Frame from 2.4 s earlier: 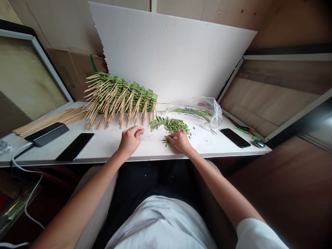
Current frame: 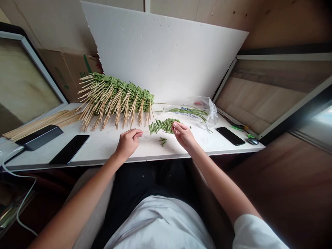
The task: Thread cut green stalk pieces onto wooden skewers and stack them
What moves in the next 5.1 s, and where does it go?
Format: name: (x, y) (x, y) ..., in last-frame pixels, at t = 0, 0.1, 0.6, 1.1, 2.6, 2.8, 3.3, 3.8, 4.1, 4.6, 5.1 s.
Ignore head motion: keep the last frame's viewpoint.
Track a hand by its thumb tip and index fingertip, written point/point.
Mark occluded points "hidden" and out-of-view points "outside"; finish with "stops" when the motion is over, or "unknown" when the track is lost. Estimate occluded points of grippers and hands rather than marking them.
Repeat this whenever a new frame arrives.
wooden skewer loaded with green stalk pieces: (157, 126) (157, 126) (156, 126) (157, 127) (151, 123) (152, 123) (156, 125) stops
cut green stalk piece: hidden hidden hidden hidden hidden (164, 139) (173, 127) stops
right hand: (174, 124)/(173, 123) (174, 124)/(173, 123) (174, 123)/(172, 123) (172, 124)/(172, 126) (165, 141)/(162, 141) (164, 140)/(163, 140) (174, 122)/(173, 124) stops

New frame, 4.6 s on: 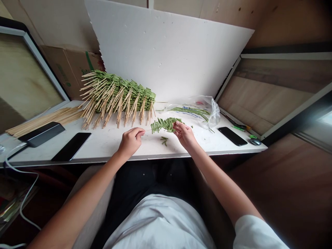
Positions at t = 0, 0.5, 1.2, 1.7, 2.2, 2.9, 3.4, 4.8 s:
wooden skewer loaded with green stalk pieces: (159, 125) (159, 126) (158, 127) (157, 124) (153, 122) (153, 123) (157, 125) (157, 127)
cut green stalk piece: hidden hidden hidden hidden hidden (166, 134) (172, 125) (171, 127)
right hand: (176, 122)/(175, 123) (176, 123)/(175, 124) (173, 125)/(173, 126) (173, 123)/(173, 125) (168, 132)/(167, 131) (166, 135)/(165, 135) (176, 122)/(174, 123) (171, 126)/(171, 126)

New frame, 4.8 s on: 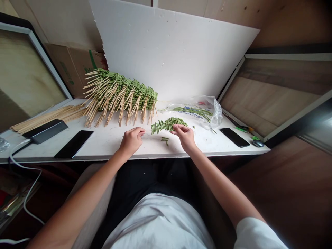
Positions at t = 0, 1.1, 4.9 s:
wooden skewer loaded with green stalk pieces: (159, 127) (144, 99) hidden
left hand: (139, 133)/(145, 134) (130, 116)/(133, 116) (65, 115)/(58, 110)
right hand: (174, 125)/(173, 126) (176, 124)/(173, 127) (178, 120)/(179, 120)

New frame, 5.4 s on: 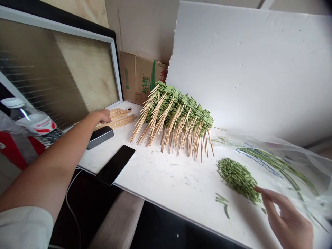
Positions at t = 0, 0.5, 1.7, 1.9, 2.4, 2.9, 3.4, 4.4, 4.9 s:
bare wooden skewer: hidden hidden (200, 178) (202, 183) (112, 99) hidden hidden hidden hidden
right hand: (262, 197)/(258, 189) (265, 200)/(259, 191) (264, 214)/(254, 206) (261, 215)/(251, 207) (254, 206)/(246, 198) (251, 198)/(246, 191) (246, 190)/(241, 182) (246, 191)/(241, 182) (250, 193)/(245, 185)

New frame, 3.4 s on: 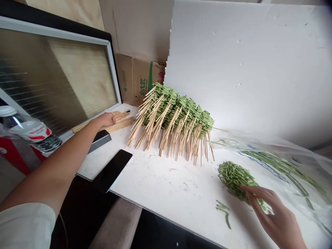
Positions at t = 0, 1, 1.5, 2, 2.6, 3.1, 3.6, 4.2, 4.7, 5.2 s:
thin wooden skewer: hidden hidden hidden hidden (201, 215) (203, 216) (206, 220) (204, 219) (205, 222) (212, 235)
cut green stalk piece: hidden hidden hidden (231, 222) (242, 222) (249, 224) (252, 231) (250, 235) (255, 234) (252, 233)
left hand: (121, 117)/(115, 120) (114, 121)/(115, 120) (121, 109)/(114, 115) unknown
right hand: (248, 198)/(243, 189) (248, 199)/(243, 189) (253, 201)/(247, 192) (237, 226)/(232, 221) (247, 233)/(239, 221) (258, 231)/(244, 215) (261, 239)/(245, 219) (260, 239)/(247, 226) (269, 245)/(255, 228) (272, 246)/(256, 230)

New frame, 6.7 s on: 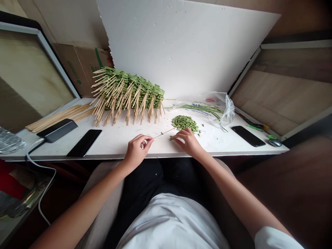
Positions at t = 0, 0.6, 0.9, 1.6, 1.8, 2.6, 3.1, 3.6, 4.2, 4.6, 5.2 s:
cut green stalk piece: (162, 133) (163, 134) (163, 134) (163, 135) (164, 135) (167, 137) (166, 135) (163, 133) (168, 137) (184, 127) (181, 129)
cut green stalk piece: hidden (175, 136) (184, 129) (180, 130) (180, 130) (175, 133) (170, 133) (173, 137) stops
left hand: (153, 140)/(152, 141) (152, 141)/(154, 141) (152, 141)/(153, 140) (152, 142)/(154, 141) (152, 142)/(155, 142) (154, 144)/(158, 143) (154, 142)/(156, 141) (152, 141)/(154, 140) (156, 144)/(159, 144) (153, 141)/(155, 140) (152, 143)/(156, 141)
right hand: (174, 138)/(171, 138) (175, 136)/(173, 137) (181, 128)/(181, 130) (182, 128)/(181, 129) (183, 128)/(181, 129) (177, 133)/(175, 135) (172, 139)/(171, 135) (172, 137)/(173, 135) (169, 137)/(169, 139) (184, 126)/(182, 125) (184, 127)/(182, 128)

